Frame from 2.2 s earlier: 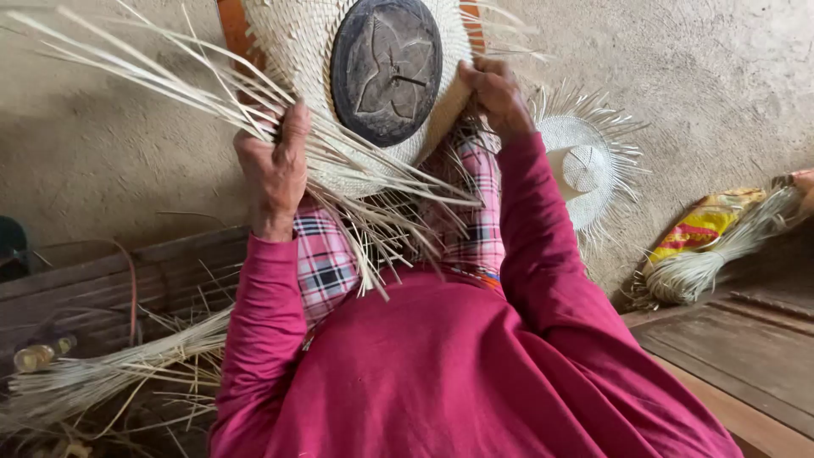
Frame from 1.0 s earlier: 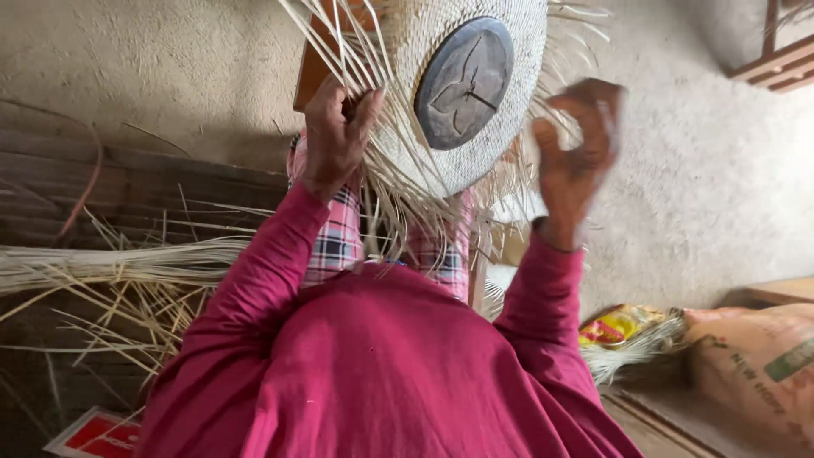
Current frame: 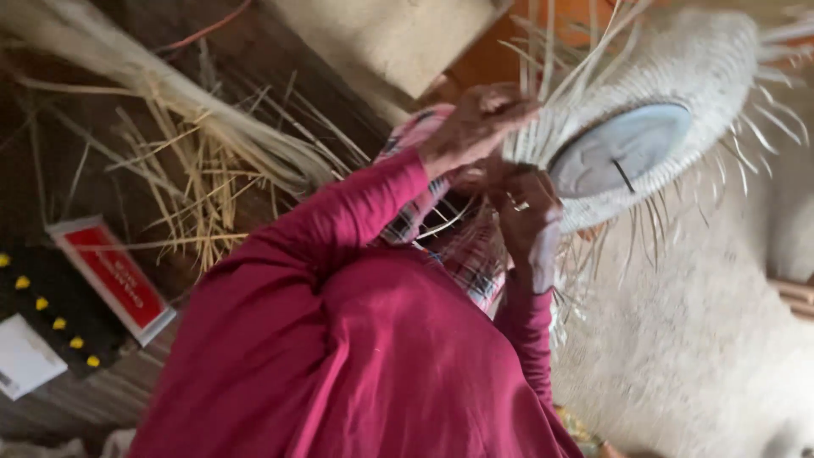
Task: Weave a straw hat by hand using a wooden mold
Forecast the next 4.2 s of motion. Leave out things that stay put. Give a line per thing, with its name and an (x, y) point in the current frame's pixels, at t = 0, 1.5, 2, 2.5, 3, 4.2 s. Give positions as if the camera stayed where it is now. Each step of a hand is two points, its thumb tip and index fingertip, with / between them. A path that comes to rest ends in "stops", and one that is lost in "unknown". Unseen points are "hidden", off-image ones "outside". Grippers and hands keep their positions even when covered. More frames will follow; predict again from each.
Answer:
partly woven straw hat on wooden mold: (630, 125) (607, 135) stops
single pale straw strand: hidden hidden hidden (124, 149) (233, 92) (568, 183)
left hand: (532, 114)/(519, 127) (245, 119)/(250, 99) (219, 66)/(214, 69) (161, 181)/(99, 142) (235, 141)/(247, 135) (427, 215)/(427, 221)
right hand: (491, 183)/(500, 181) (551, 225)/(556, 237) (577, 250)/(582, 257) (583, 215)/(587, 203) (611, 229)/(611, 216) (683, 161)/(671, 181)

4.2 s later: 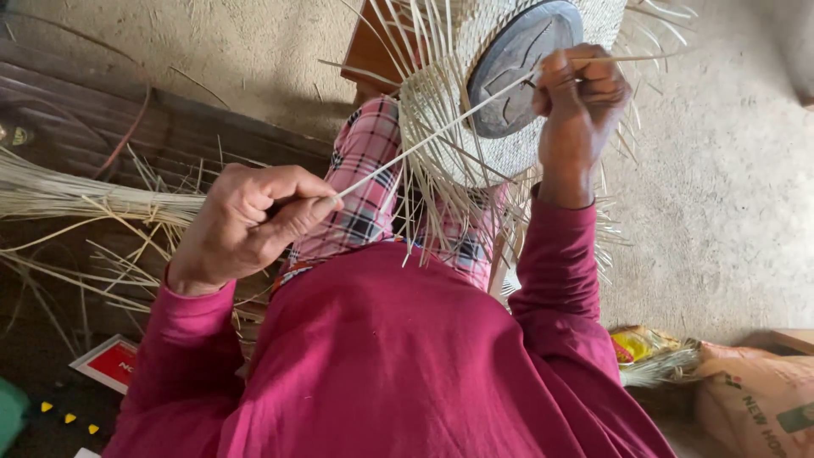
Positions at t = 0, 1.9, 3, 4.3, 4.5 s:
single pale straw strand: (452, 123) (446, 113) (457, 60) (468, 72) hidden
left hand: (332, 210)/(336, 214) (407, 122)/(406, 121) (407, 94)/(410, 100) (414, 95)/(405, 108) (413, 99)/(403, 113)
right hand: (554, 56)/(554, 78) (460, 96)/(445, 90) (461, 50)/(472, 61) (433, 94)/(428, 85) (424, 84)/(426, 89)

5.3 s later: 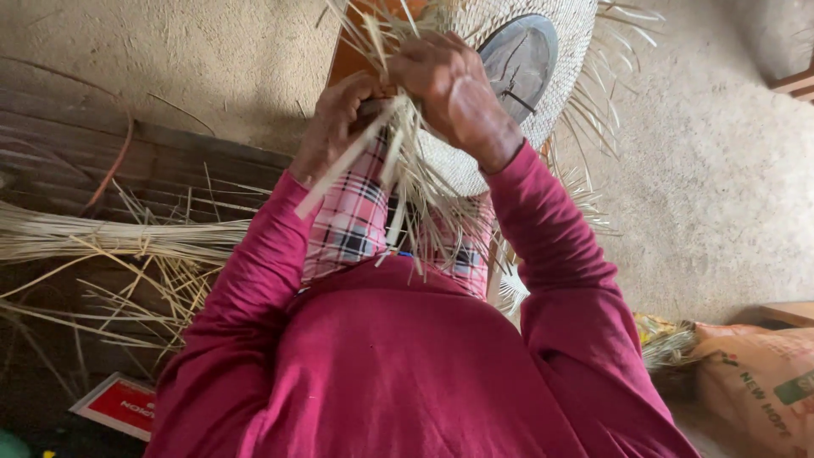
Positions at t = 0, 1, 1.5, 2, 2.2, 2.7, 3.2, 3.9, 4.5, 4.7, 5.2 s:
partly woven straw hat on wooden mold: (502, 74) (506, 79) (503, 75) (506, 77) (505, 74) (505, 74) (507, 71) (511, 74) (520, 79) (520, 71) (525, 78)
left hand: (395, 112)/(389, 103) (393, 88)/(395, 106) (394, 88)/(404, 91) (407, 78)/(411, 69) (407, 79)/(393, 103) (414, 74)/(417, 75) (416, 71)/(418, 55) (418, 67)/(422, 66) (426, 73)/(427, 75) (427, 69)/(424, 79) (430, 71)/(419, 80)
right hand: (393, 71)/(400, 83) (407, 84)/(415, 96) (403, 81)/(412, 92) (412, 63)/(417, 70) (422, 77)/(424, 86) (419, 67)/(427, 71) (419, 43)/(425, 47) (443, 48)/(443, 61) (435, 39)/(441, 58) (436, 83)/(437, 79) (435, 31)/(444, 42)

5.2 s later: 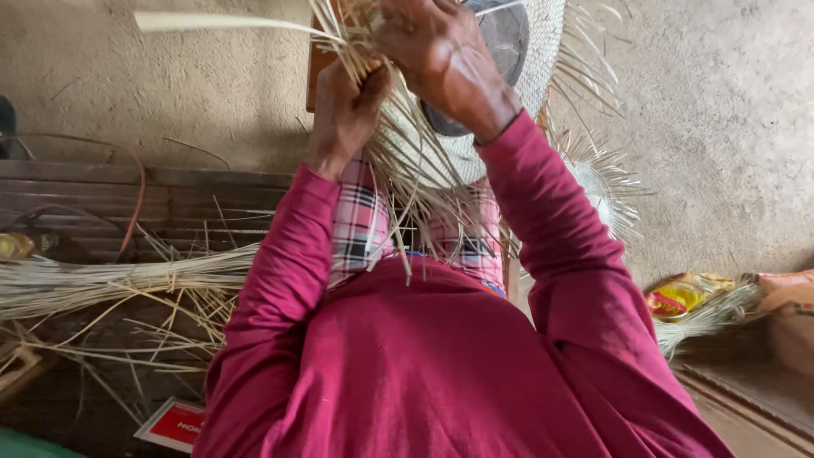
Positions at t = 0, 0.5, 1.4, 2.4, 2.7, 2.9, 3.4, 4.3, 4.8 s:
partly woven straw hat on wooden mold: (471, 61) (471, 70) (466, 68) (455, 34) (450, 60) (461, 55) stops
single pale straw strand: hidden hidden hidden hidden hidden hidden hidden (455, 266) (423, 253)
left hand: (388, 72)/(380, 83) (389, 69)/(397, 64) (379, 56)/(370, 71) (397, 33)/(384, 23) (413, 47)/(385, 43) (328, 134)/(308, 125) (278, 263)/(267, 261) (447, 303)/(439, 324) (295, 203)/(297, 226)
right hand: (381, 32)/(391, 42) (408, 62)/(411, 62) (415, 145)/(405, 134) (575, 145)/(557, 144) (441, 179)/(433, 166) (495, 176)/(493, 181) (582, 164)/(574, 170) (495, 278)/(460, 250) (518, 256)/(512, 255)

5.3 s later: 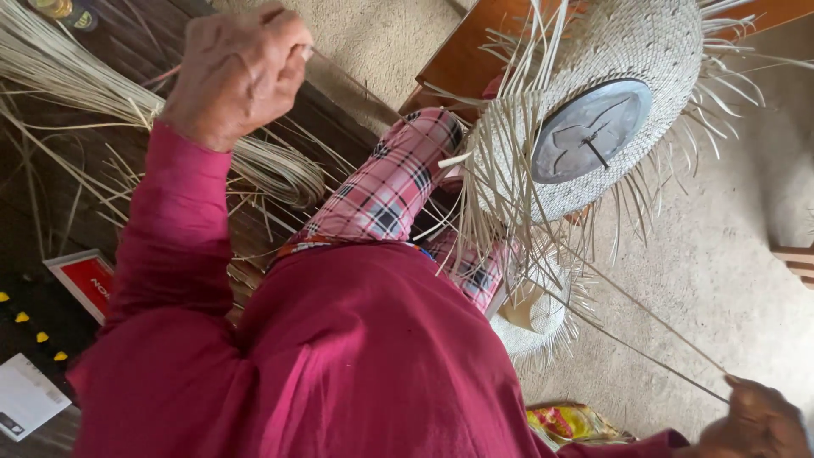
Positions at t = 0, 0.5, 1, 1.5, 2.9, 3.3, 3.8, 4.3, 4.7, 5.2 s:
partly woven straw hat on wooden mold: (585, 117) (585, 117) (585, 117) (585, 117) (592, 140) (588, 143) (589, 141) (586, 141) (587, 144) (588, 147)
single pale straw strand: (528, 232) (496, 109) (569, 252) (565, 169) (498, 131) (505, 114) (518, 104) hidden hidden hidden
left hand: (294, 38)/(291, 52) (510, 167)/(491, 151) (532, 242)/(507, 261) (371, 73)/(333, 98) (478, 136)/(477, 149) (445, 126)/(440, 133) (487, 111)/(493, 110) (485, 112)/(472, 125) (494, 112)/(479, 124) (498, 115)/(485, 121)
right hand: (735, 412)/(730, 389) (620, 311)/(596, 311) (611, 260)/(597, 264) (777, 275)/(756, 266) (523, 134)/(515, 126) (550, 101)/(555, 113) (544, 98)/(555, 112) (546, 102)/(570, 96) (529, 112)/(555, 113) (521, 96)/(513, 99)

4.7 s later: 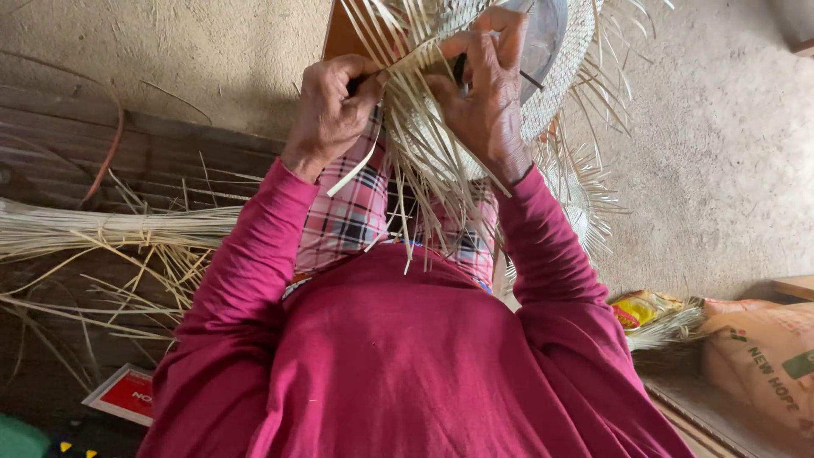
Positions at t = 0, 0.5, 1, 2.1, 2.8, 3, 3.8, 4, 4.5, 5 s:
partly woven straw hat on wooden mold: (499, 61) (504, 64) (505, 63) (518, 64) (518, 70) (520, 69) (521, 70) (523, 71) (527, 68) (520, 70)
left hand: (384, 77)/(377, 96) (390, 78)/(381, 91) (391, 82)/(403, 73) (413, 75)/(414, 73) (416, 64)/(424, 45) (408, 61)/(395, 84) (417, 55)/(418, 33) (423, 58)/(426, 43) (425, 49)/(424, 44) (416, 53)/(408, 49)
right hand: (419, 59)/(443, 49) (402, 46)/(394, 56) (392, 50)/(393, 42) (415, 39)/(412, 44) (415, 42)/(426, 45) (445, 40)/(437, 66) (458, 16)/(473, 10) (459, 36)/(463, 51) (446, 91)/(445, 98) (466, 179)/(450, 155)

